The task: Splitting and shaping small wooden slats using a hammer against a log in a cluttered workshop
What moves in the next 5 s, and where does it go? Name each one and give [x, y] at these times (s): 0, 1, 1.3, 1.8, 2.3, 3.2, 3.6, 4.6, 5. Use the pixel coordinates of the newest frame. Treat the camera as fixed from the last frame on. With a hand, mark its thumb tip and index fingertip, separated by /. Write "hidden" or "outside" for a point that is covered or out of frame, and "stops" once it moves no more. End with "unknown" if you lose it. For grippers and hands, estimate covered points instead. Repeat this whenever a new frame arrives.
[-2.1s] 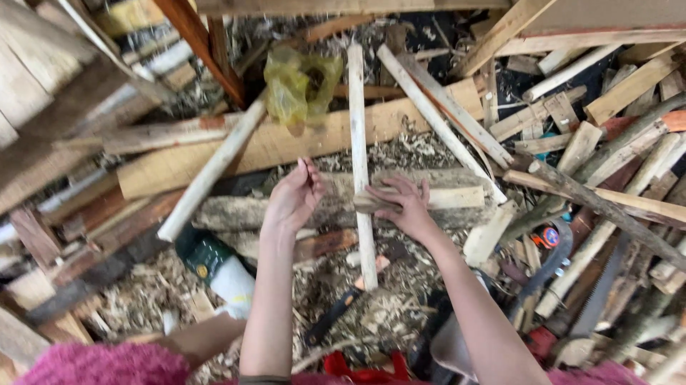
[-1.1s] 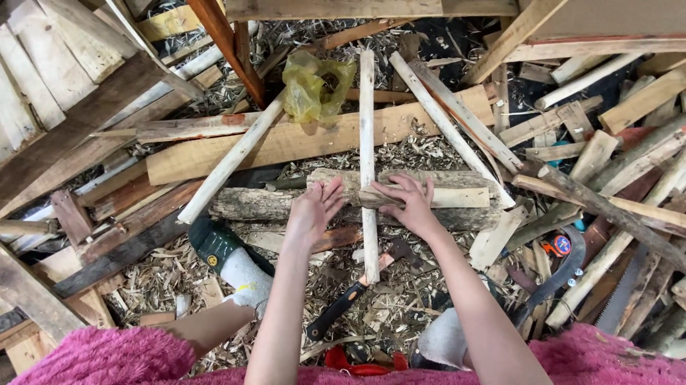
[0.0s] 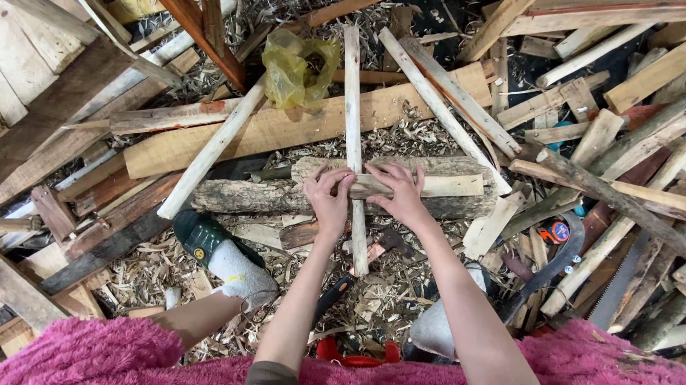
claw hammer with black and orange handle: [345, 281] [345, 281] [345, 281] [345, 281] [352, 276] outside [453, 384] [356, 222] [356, 226]
left hand: [354, 174]/[354, 174] [362, 177]/[366, 173] [361, 177]/[366, 170] [360, 179]/[363, 175] [363, 178]/[366, 171] [367, 176]/[369, 170] stops
right hand: [365, 200]/[365, 164] [364, 200]/[365, 164] [366, 192]/[371, 156] [405, 262]/[402, 269] [374, 253]/[373, 270] [532, 236]/[477, 247] [483, 217]/[461, 236] [379, 178]/[381, 173] [372, 180]/[374, 176]

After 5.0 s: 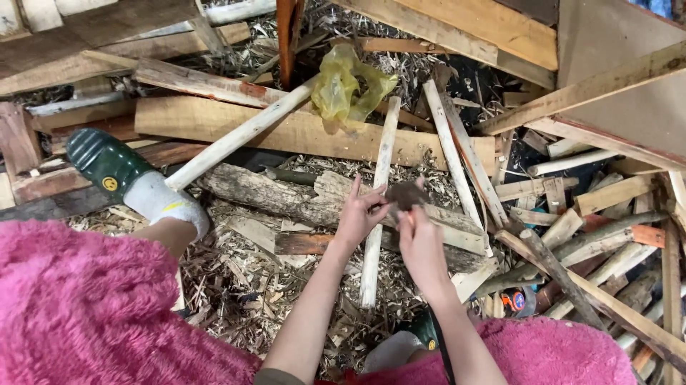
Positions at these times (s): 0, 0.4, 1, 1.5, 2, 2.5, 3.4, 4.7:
claw hammer with black and orange handle: [424, 267] [425, 268] [437, 296] [447, 286] [432, 281] [432, 282] [427, 274] [410, 275]
short split wooden slat: [435, 229] [435, 229] [435, 229] [435, 229] [435, 229] [435, 229] [435, 229] [428, 215]
left hand: [389, 208]/[387, 205] [389, 207]/[388, 205] [384, 202]/[387, 196] [386, 203]/[388, 195] [385, 205]/[387, 197] [384, 205]/[387, 198] [383, 202]/[384, 195] [369, 181]/[372, 207]
right hand: [402, 215]/[401, 211] [402, 214]/[404, 205] [441, 232]/[456, 215] [424, 230]/[421, 217] [405, 227]/[405, 211] [410, 223]/[410, 206] [405, 220]/[405, 213] [403, 223]/[414, 203]

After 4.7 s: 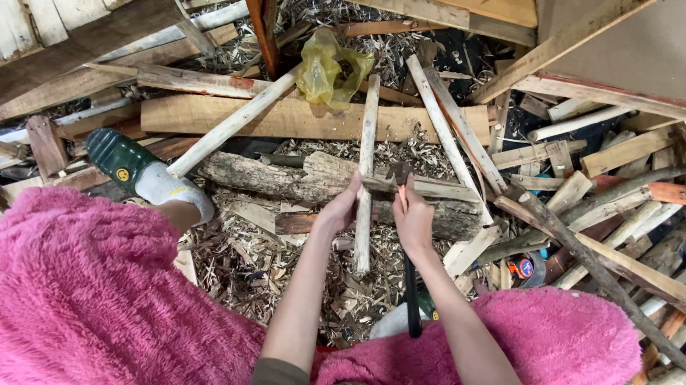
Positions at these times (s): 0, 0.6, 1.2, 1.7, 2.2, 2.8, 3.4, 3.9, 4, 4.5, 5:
claw hammer with black and orange handle: [407, 246] [410, 247] [419, 245] [446, 266] [406, 279] [396, 272] stops
long peeled white stick: [366, 173] [366, 174] [369, 172] [371, 174] [371, 177] [369, 170] [376, 156] stops
short split wooden slat: [422, 189] [423, 191] [422, 190] [423, 191] [432, 197] [425, 181] [418, 162] [413, 165] [414, 165] [418, 169] [418, 173]
left hand: [360, 161]/[370, 190] [366, 177]/[376, 195] [368, 177]/[379, 198] [367, 177]/[379, 199] [368, 177]/[377, 201] [363, 173]/[382, 203] [391, 203]/[385, 197] [387, 200]/[382, 197] [387, 199]/[382, 198] [376, 168]/[389, 198] [369, 173]/[383, 201]
right hand: [397, 198]/[407, 178] [399, 198]/[403, 183] [399, 187]/[405, 166] [478, 224]/[508, 214] [412, 264]/[453, 258] [378, 197]/[376, 167] [383, 187]/[381, 157] [377, 187]/[376, 159] stops

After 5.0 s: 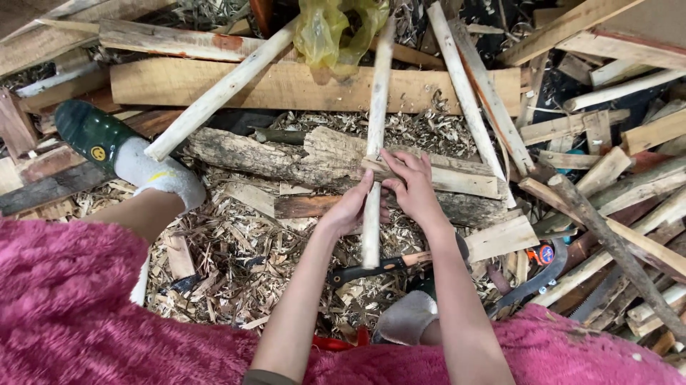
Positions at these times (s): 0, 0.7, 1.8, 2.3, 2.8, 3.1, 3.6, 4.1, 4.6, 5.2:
claw hammer with black and orange handle: [399, 263] [399, 263] [399, 263] [399, 263] [398, 275] [451, 287] [428, 257] [422, 241] [427, 243] [417, 240]
long peeled white stick: [376, 141] [373, 151] [372, 159] [374, 159] [369, 165] [370, 163] [376, 161] [378, 154] stops
left hand: [372, 165]/[387, 196] [377, 169]/[380, 189] [385, 165]/[382, 190] [387, 166]/[379, 190] [385, 166]/[377, 192] [383, 171]/[384, 190] [392, 171]/[388, 193] stops
right hand: [382, 181]/[380, 150] [381, 180]/[381, 152] [382, 181]/[381, 157] [448, 255]/[435, 261] [421, 274]/[419, 266] [459, 266]/[466, 256] [414, 225]/[417, 194] [411, 203]/[412, 171] [410, 202]/[409, 168] [402, 202]/[399, 167]

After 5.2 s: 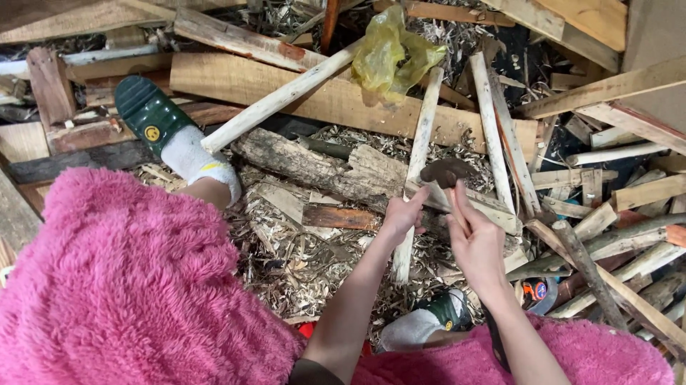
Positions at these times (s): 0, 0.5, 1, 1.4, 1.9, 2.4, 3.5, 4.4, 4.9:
claw hammer with black and orange handle: [475, 257] [483, 249] [479, 249] [484, 248] [476, 238] [442, 231] stops
short split wooden slat: [464, 207] [458, 203] [462, 204] [466, 203] [459, 204] [466, 208] [478, 215] stops
left hand: [430, 191]/[422, 211] [427, 190]/[420, 210] [426, 190]/[418, 210] [426, 186]/[417, 207] [421, 184]/[411, 205] [417, 186]/[407, 207] [422, 175]/[414, 170] [418, 172]/[415, 168] [414, 174]/[411, 173]
right hand: [452, 220]/[455, 188] [460, 210]/[462, 183] [451, 214]/[454, 187] [455, 215]/[452, 186] [473, 182]/[473, 186] [421, 188]/[442, 188] [418, 192]/[438, 188] [421, 188]/[441, 187] [424, 188]/[443, 187]

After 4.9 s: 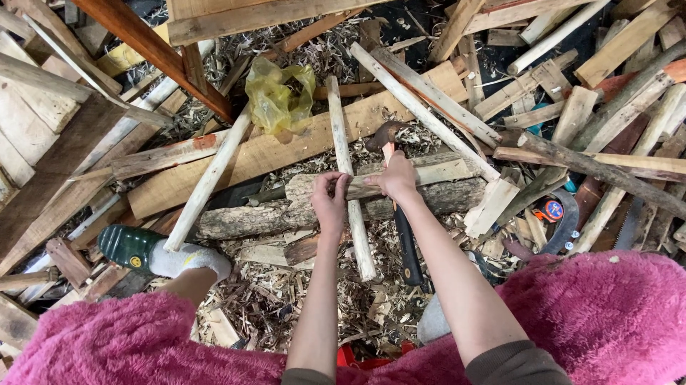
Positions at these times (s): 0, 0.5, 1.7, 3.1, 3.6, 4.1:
claw hammer with black and orange handle: [399, 209] [399, 207] [413, 208] [389, 238] stops
short split wooden slat: [414, 178] [416, 177] [397, 178] stops
right hand: [370, 178]/[388, 167] [371, 179]/[390, 166] [378, 166]/[388, 152] [358, 204]/[340, 172] [357, 201]/[338, 173] [359, 198]/[340, 169]

